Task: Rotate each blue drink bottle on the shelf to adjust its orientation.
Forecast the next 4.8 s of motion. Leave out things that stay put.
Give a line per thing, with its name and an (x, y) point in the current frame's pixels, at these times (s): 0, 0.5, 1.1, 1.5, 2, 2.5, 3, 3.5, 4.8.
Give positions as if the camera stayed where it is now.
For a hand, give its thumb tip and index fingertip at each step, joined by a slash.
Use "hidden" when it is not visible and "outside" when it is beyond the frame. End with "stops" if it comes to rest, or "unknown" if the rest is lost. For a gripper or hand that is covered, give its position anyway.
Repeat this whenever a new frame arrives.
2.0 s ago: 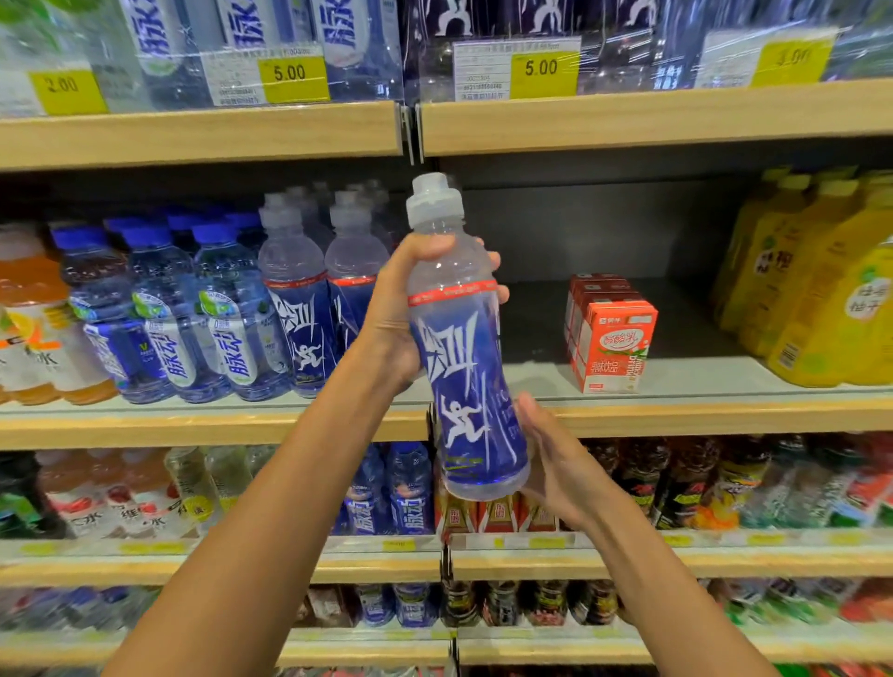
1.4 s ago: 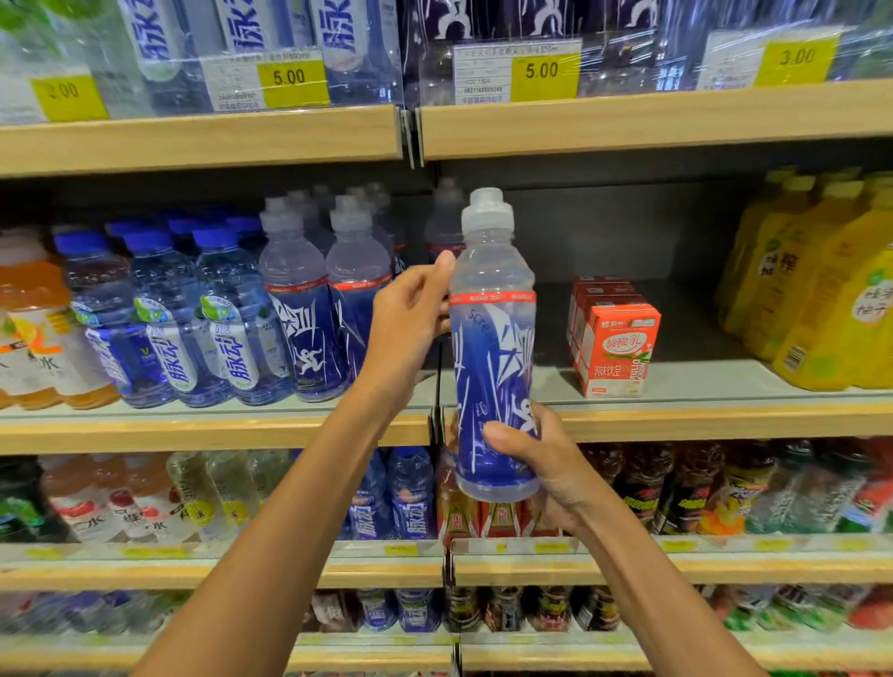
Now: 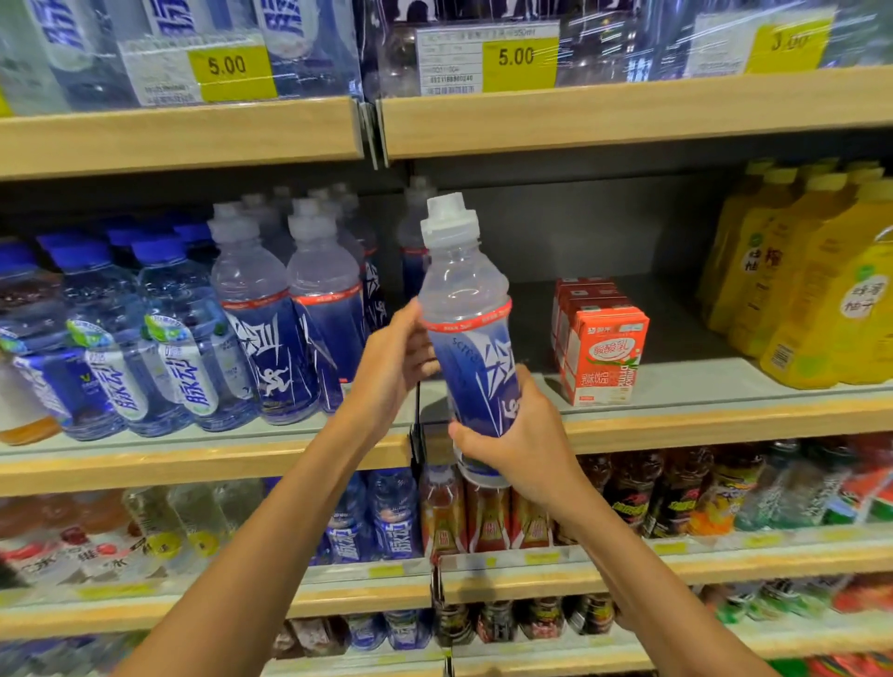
blue sports drink bottle with white cap: (472, 349) (504, 304) (509, 276) (501, 273) stops
blue sports drink bottle with white cap: (414, 258) (414, 258) (414, 258) (414, 258) (419, 260) (427, 273) (422, 381) (413, 422) (468, 404)
left hand: (432, 307)/(462, 321) (451, 444)/(446, 412) (448, 445)/(442, 412) (434, 446)/(430, 412) (429, 448)/(420, 408) (430, 447)/(420, 411) (410, 283)/(428, 285) (437, 309)/(441, 290) (479, 303)/(468, 291)
right hand: (446, 429)/(477, 381) (471, 358)/(512, 333) (485, 330)/(518, 312) (450, 337)/(459, 322) (403, 307)/(421, 305) (409, 320)/(444, 291) (413, 444)/(445, 387) (471, 424)/(428, 423) (510, 437)/(469, 424)

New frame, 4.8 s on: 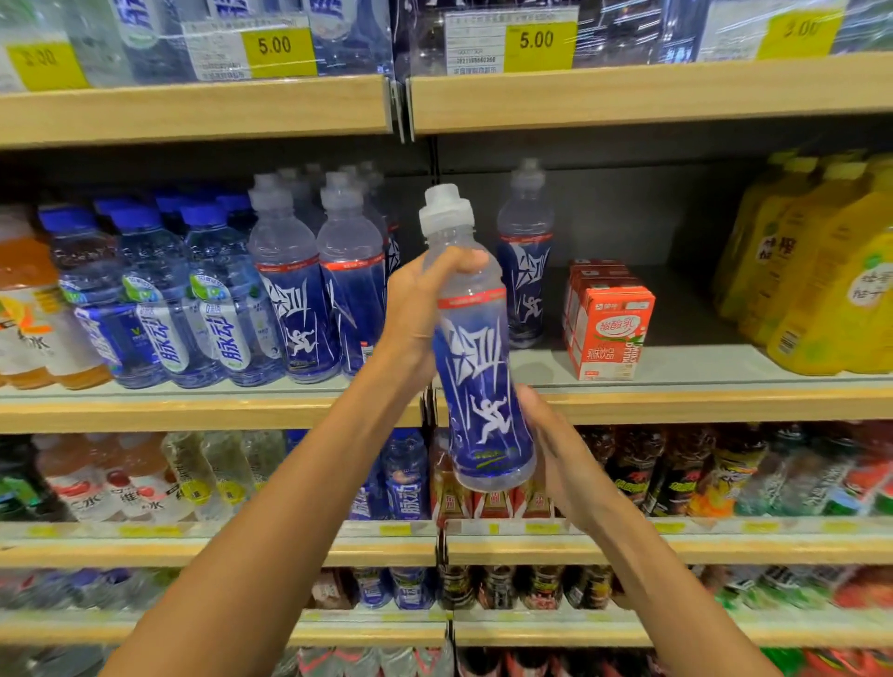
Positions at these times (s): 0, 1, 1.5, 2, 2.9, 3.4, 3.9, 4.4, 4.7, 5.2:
blue sports drink bottle with white cap: (474, 346) (486, 352) (479, 348) (522, 319) (539, 288) (527, 269) stops
blue sports drink bottle with white cap: (353, 282) (353, 282) (353, 282) (353, 282) (353, 282) (353, 282) (353, 282) (354, 281) (364, 284) (387, 331)
left hand: (491, 268)/(481, 260) (511, 266)/(482, 259) (494, 258)/(508, 263) (465, 300)/(475, 317) (465, 407)/(461, 383) (466, 407)/(461, 384) (423, 411)/(425, 397) (341, 406)/(341, 384) (341, 403)/(339, 382) (333, 307)/(355, 316)
right hand: (513, 390)/(477, 383) (448, 416)/(496, 375) (482, 427)/(464, 392) (482, 382)/(513, 341) (507, 350)/(558, 311) (506, 327)/(541, 310) (505, 338)/(527, 309) (330, 332)/(376, 312) (344, 330)/(378, 313) (365, 386)/(385, 359)

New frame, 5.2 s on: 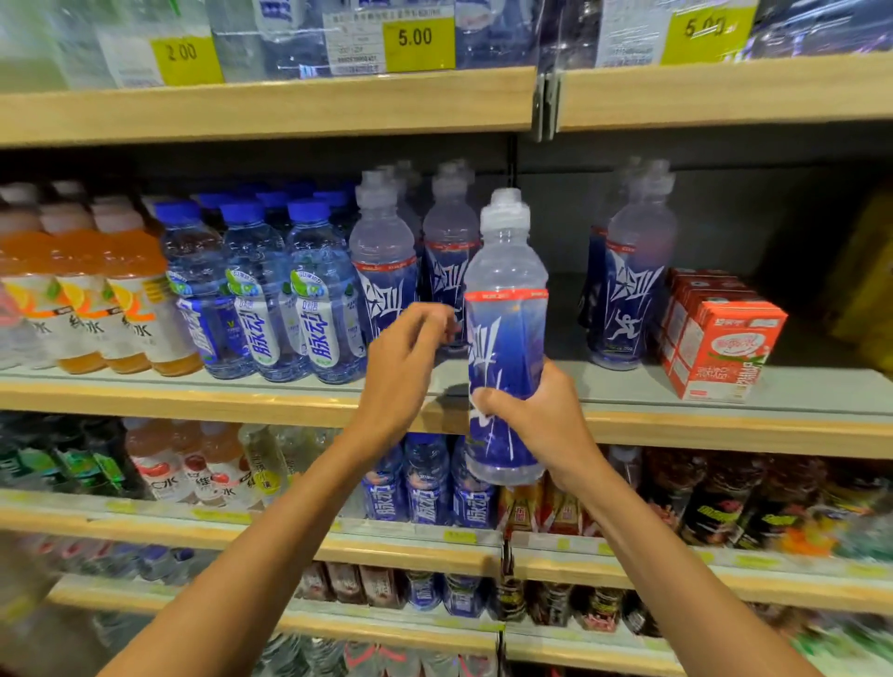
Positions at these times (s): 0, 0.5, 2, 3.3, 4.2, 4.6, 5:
blue sports drink bottle with white cap: (505, 341) (504, 373) (596, 377) (600, 386) (659, 313) (660, 307) (644, 293)
left hand: (440, 310)/(457, 321) (529, 294)/(513, 285) (614, 279)/(630, 281) (600, 276)/(635, 277) (540, 422)/(529, 398) stops
right hand: (469, 395)/(487, 367) (481, 438)/(496, 383) (590, 472)/(502, 444) (555, 491)/(534, 432) (606, 366)/(637, 333) (619, 384)/(672, 354) (612, 364)/(659, 337)

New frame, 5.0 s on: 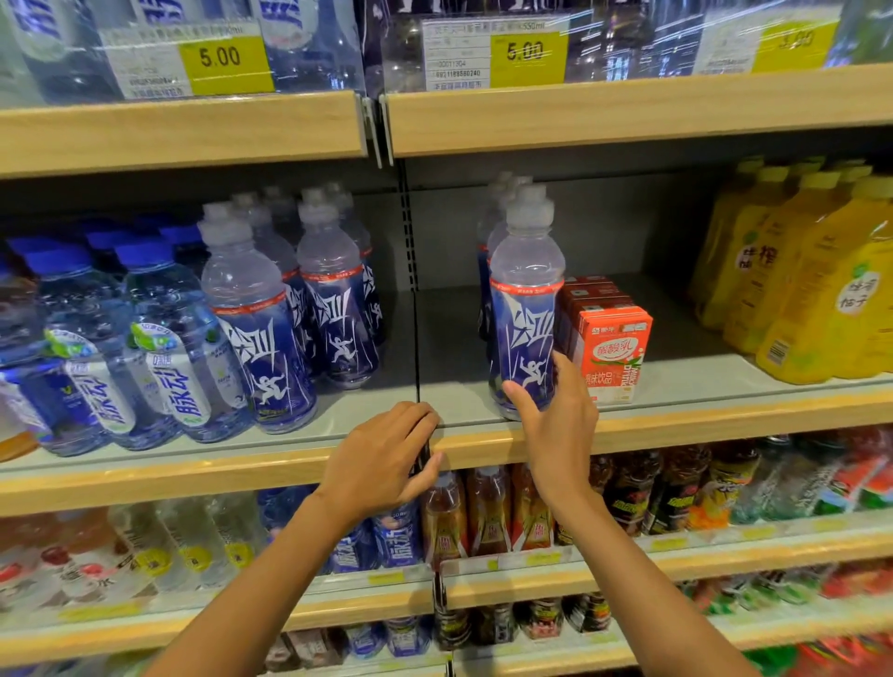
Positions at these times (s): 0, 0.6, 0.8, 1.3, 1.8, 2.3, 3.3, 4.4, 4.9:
blue sports drink bottle with white cap: (336, 296) (336, 296) (336, 296) (331, 291) (365, 308) (316, 390) (343, 379) (318, 408) (362, 381)
left hand: (442, 450)/(432, 425) (395, 452)/(395, 427) (362, 450)/(366, 423) (346, 454)/(347, 424) (343, 439)/(346, 428) (354, 279)/(346, 289) (309, 280)/(339, 290) (302, 313)/(380, 307) (391, 294)/(359, 293)
right hand: (506, 381)/(547, 349) (505, 401)/(511, 372) (416, 376)/(424, 351) (319, 349)/(361, 320) (357, 355)/(377, 359) (306, 464)/(340, 407) (340, 479)/(355, 435) (314, 513)/(318, 464) (335, 462)/(387, 419)

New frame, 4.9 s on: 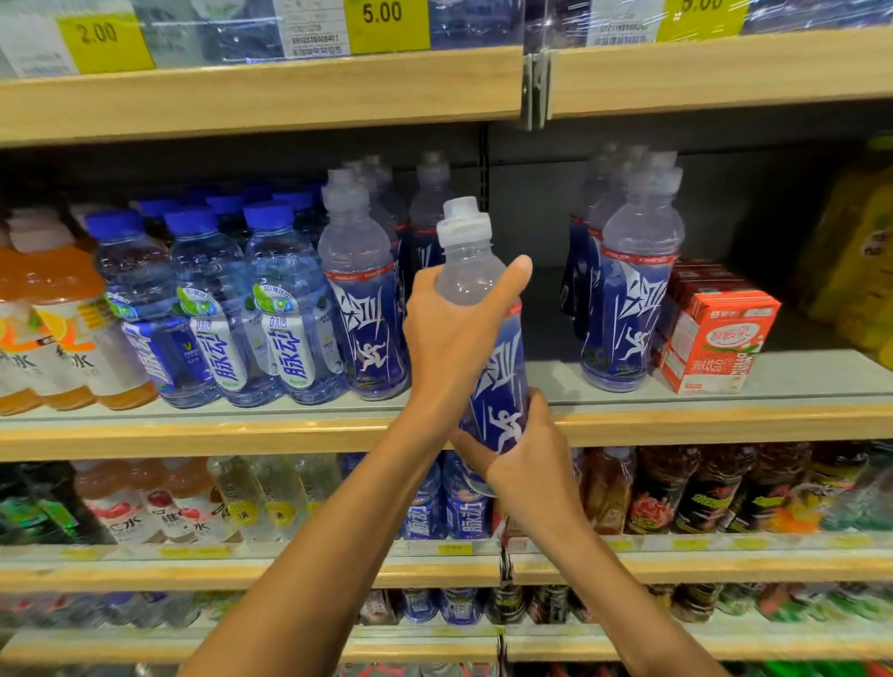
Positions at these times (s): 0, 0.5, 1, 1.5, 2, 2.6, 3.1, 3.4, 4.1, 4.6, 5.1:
blue sports drink bottle with white cap: (484, 352) (476, 346) (473, 379) (504, 333) (542, 291) (538, 268) (541, 256) stops
blue sports drink bottle with white cap: (427, 240) (427, 240) (427, 240) (427, 240) (427, 240) (427, 240) (427, 240) (427, 240) (441, 236) (465, 295) (462, 376)
left hand: (520, 265)/(475, 265) (484, 260)/(501, 259) (460, 276)/(521, 277) (462, 266)/(501, 286) (478, 417)/(468, 398) (471, 424)/(463, 404) (448, 428)/(440, 403) (443, 426)/(438, 396) (439, 426)/(433, 398) (428, 352)/(434, 357) (484, 288)/(473, 282)
right hand: (446, 431)/(493, 393) (505, 433)/(471, 392) (462, 461)/(437, 423) (473, 406)/(496, 366) (506, 337)/(542, 319) (515, 325)/(551, 310) (522, 326)/(534, 310) (433, 292)/(458, 274) (428, 281)/(454, 283) (458, 340)/(480, 332) (432, 418)/(465, 378)

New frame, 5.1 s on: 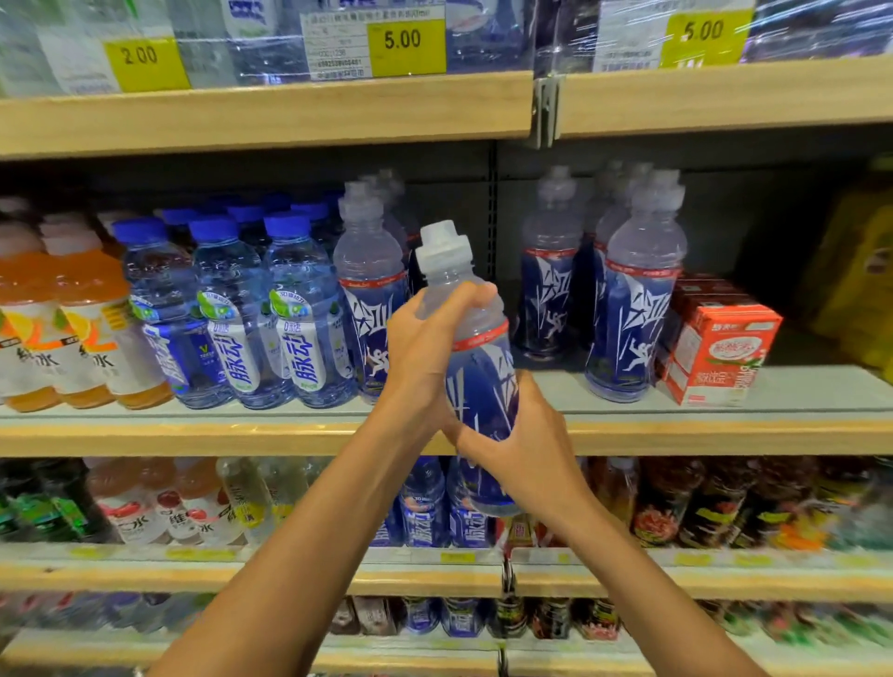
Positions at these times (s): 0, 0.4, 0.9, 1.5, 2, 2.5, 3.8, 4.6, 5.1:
blue sports drink bottle with white cap: (474, 370) (473, 369) (509, 365) (490, 369) (490, 392) (498, 358) (560, 319) (552, 290) (551, 274)
left hand: (492, 297)/(482, 291) (463, 260)/(506, 263) (459, 277)/(481, 296) (488, 284)/(505, 282) (489, 286)/(518, 294) (527, 270)/(490, 263) (483, 421)/(477, 407) (485, 440)/(481, 415) (485, 441)/(482, 414)
right hand: (439, 421)/(472, 383) (481, 424)/(415, 429) (479, 448)/(488, 412) (516, 435)/(487, 403) (478, 486)/(458, 444) (459, 434)/(504, 399) (521, 368)/(561, 338) (532, 358)/(584, 326) (540, 334)/(564, 329)

